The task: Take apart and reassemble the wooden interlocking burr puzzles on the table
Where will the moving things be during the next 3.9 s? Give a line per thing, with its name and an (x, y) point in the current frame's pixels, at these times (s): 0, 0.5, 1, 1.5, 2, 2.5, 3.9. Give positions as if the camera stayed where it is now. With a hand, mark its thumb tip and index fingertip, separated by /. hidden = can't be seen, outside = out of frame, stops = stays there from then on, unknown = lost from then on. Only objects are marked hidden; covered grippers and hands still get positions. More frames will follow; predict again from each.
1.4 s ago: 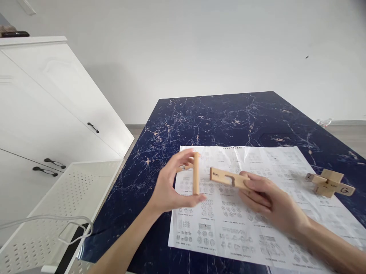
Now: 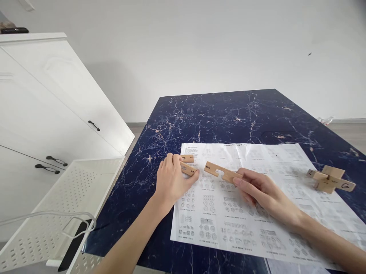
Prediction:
flat slotted wooden slat no. 1: (184, 158) (184, 158) (184, 158) (184, 155) (184, 155) (187, 150) (187, 150)
flat slotted wooden slat no. 2: (186, 169) (178, 164) (178, 164) (181, 164) (182, 163) (186, 157) (186, 157)
flat notched wooden slat no. 3: (221, 173) (219, 175) (220, 176) (219, 177) (219, 177) (216, 184) (184, 171)
left hand: (196, 170)/(183, 163) (186, 165)/(175, 155) (188, 164)/(174, 151) (196, 169)/(181, 150) (193, 165)/(183, 149) (213, 182)/(210, 182) (198, 177)/(179, 149)
right hand: (234, 178)/(244, 196) (232, 182)/(242, 199) (232, 182)/(242, 198) (230, 182)/(243, 199) (230, 182)/(242, 198) (228, 188)/(238, 201) (230, 185)/(232, 193)

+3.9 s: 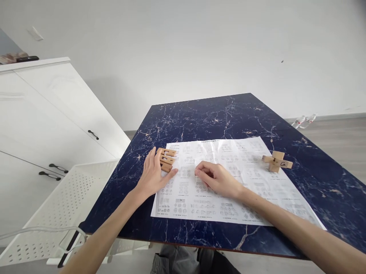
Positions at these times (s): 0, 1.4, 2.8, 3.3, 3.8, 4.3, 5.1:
flat notched wooden slat no. 3: (165, 166) (166, 159) stops
thick notched wooden block no. 1: (276, 162) hidden (190, 182) (189, 181) (189, 185) (186, 186) (186, 185)
thick notched wooden block no. 2: (277, 161) hidden (189, 172) (188, 170) (186, 176) stops
thick notched wooden block no. 3: (276, 161) hidden (186, 172) (186, 171) (187, 174) (185, 177) (184, 178)
left hand: (176, 170)/(162, 149) (178, 159)/(173, 145) (188, 188)/(187, 161) (190, 188)/(189, 160) (192, 192)/(191, 163) (189, 194)/(189, 168) (189, 186)/(189, 176)

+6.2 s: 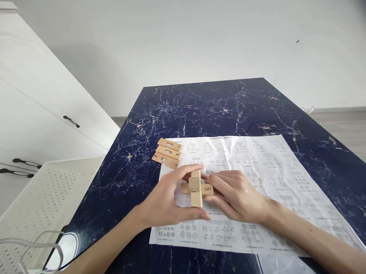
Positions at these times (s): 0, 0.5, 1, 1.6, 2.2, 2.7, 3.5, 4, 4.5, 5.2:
thick notched wooden block no. 1: (196, 191) (196, 191) (198, 193) (201, 196) (206, 195) (201, 185) (206, 191) (161, 159) (171, 172) (168, 168)
thick notched wooden block no. 2: (194, 184) (193, 188) (197, 185) (202, 193) (211, 191) (200, 180) (194, 185) (193, 176) (201, 165) (200, 167)
thick notched wooden block no. 3: (198, 189) (197, 189) (196, 190) (195, 192) (200, 189) (195, 182) (202, 186) (198, 181) (203, 172) (203, 174)
left hand: (212, 227)/(204, 168) (212, 219)/(205, 177) (215, 223)/(209, 173) (217, 227)/(208, 167) (228, 240)/(205, 161) (219, 218)/(204, 166) (222, 228)/(207, 169) (178, 164)/(166, 144) (181, 169)/(168, 179) (184, 169)/(170, 169)
right hand: (207, 198)/(214, 200) (205, 197)/(212, 199) (203, 202)/(209, 200) (200, 203)/(211, 203) (201, 199)/(213, 203) (206, 190)/(211, 192) (205, 195)/(200, 196) (196, 190)/(197, 192) (201, 179)/(204, 185) (201, 180)/(203, 186)

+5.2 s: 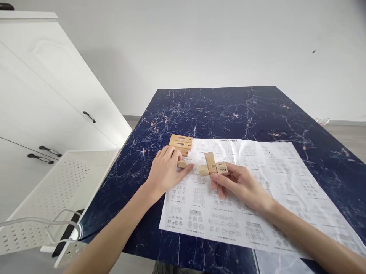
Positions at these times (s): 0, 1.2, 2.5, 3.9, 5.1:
thick notched wooden block no. 2: (210, 163) (218, 190) (213, 198) (173, 165) (169, 163)
thick notched wooden block no. 3: (213, 169) (218, 198) (217, 199) (204, 176) (167, 171)
left hand: (194, 164)/(180, 164) (210, 182)/(192, 193) (216, 199)/(205, 202) (176, 171)/(168, 185) (159, 166)/(158, 160)
right hand: (210, 174)/(212, 180) (216, 174)/(228, 192) (209, 175)/(230, 191) (213, 170)/(227, 188) (209, 174)/(218, 193)

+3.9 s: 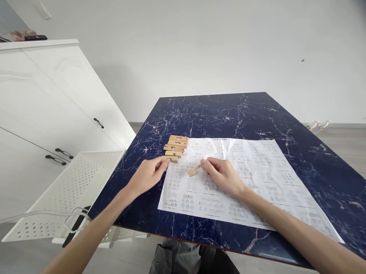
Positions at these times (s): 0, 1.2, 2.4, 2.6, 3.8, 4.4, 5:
thick notched wooden block no. 3: (197, 169) (165, 165) stops
left hand: (171, 162)/(165, 175) (158, 159)/(157, 155) (159, 139)/(158, 139) (159, 140)/(158, 139) (160, 138)/(158, 139) (170, 147)/(172, 134) (172, 150)/(173, 138)
right hand: (201, 161)/(213, 175) (198, 164)/(206, 180) (196, 165)/(205, 179) (196, 164)/(205, 178) (196, 164)/(209, 173) (195, 166)/(207, 176) (195, 167)/(206, 179)

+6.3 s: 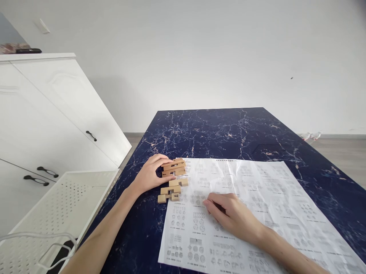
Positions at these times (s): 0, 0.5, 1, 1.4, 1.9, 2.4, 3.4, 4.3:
flat slotted wooden slat no. 1: (174, 161) (175, 161) (175, 162) (174, 162) (174, 162) (173, 165) (177, 160) (169, 155)
flat slotted wooden slat no. 2: (174, 167) (174, 166) (173, 166) (173, 166) (173, 166) (173, 167) (177, 163) (169, 158)
flat notched wooden slat no. 3: (174, 173) (174, 172) (174, 171) (174, 170) (174, 170) (173, 170) (176, 165) (170, 162)
left hand: (176, 176)/(173, 163) (175, 176)/(174, 165) (175, 176)/(175, 158) (175, 175)/(174, 158) (175, 176)/(174, 161) (175, 176)/(175, 165) (173, 167)/(176, 157) (167, 161)/(168, 159)

